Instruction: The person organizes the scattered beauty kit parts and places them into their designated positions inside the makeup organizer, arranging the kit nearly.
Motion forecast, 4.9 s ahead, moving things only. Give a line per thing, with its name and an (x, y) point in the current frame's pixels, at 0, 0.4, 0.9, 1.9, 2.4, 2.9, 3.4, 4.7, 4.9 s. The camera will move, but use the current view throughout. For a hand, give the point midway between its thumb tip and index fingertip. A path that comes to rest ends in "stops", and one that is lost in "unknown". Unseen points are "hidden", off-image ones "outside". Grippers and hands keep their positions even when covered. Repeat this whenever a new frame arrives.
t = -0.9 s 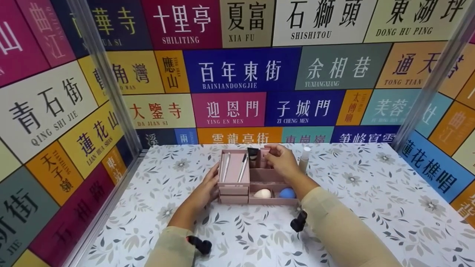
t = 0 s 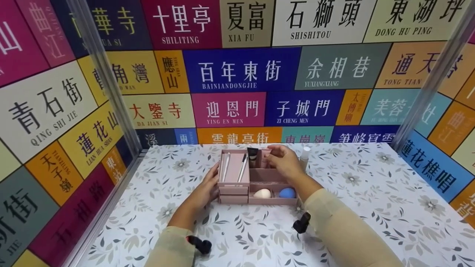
foundation bottle with white cap: (304, 159) (304, 159) (304, 159) (304, 159) (303, 161) (305, 161) (306, 158) (287, 150) (284, 152)
right hand: (271, 148) (282, 148) (305, 153) (312, 157) (310, 151) (310, 150) (311, 146) (292, 137) (289, 140)

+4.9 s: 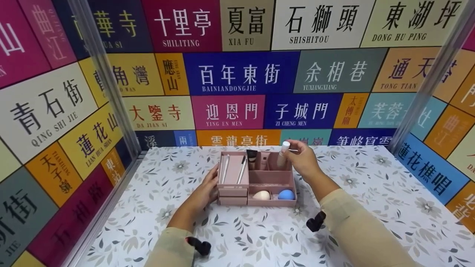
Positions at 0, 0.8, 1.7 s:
right hand: (288, 143) (284, 153) (299, 156)

